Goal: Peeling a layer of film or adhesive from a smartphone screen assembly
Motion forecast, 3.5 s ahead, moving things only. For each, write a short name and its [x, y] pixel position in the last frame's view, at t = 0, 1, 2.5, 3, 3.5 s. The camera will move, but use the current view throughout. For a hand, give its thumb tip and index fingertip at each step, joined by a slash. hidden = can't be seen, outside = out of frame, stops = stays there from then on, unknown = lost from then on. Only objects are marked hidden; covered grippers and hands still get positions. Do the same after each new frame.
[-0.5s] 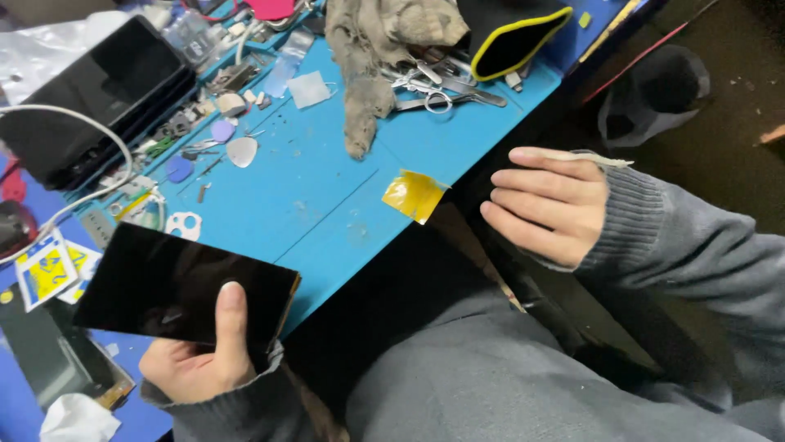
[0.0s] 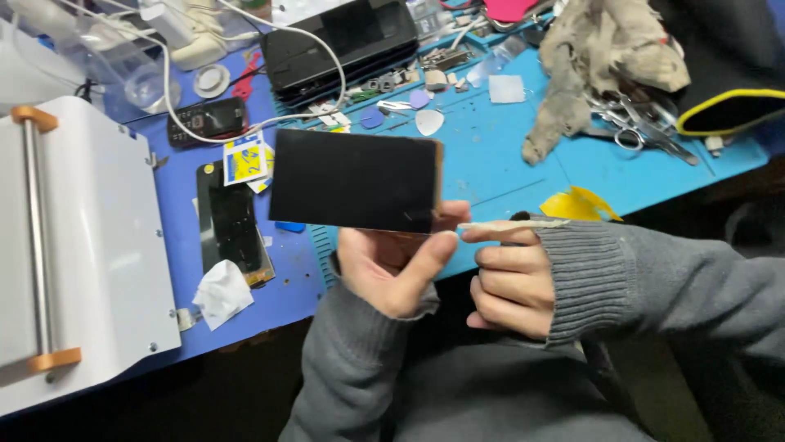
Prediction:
black smartphone screen panel: [356, 182] [320, 175] [441, 125] hidden hidden
thin whitish adhesive strip: [513, 225] [459, 201] hidden hidden hidden
left hand: [454, 231]/[448, 202] [432, 200]/[428, 196] [493, 152]/[472, 171] unknown
right hand: [464, 319]/[480, 285] [529, 277]/[519, 211] unknown

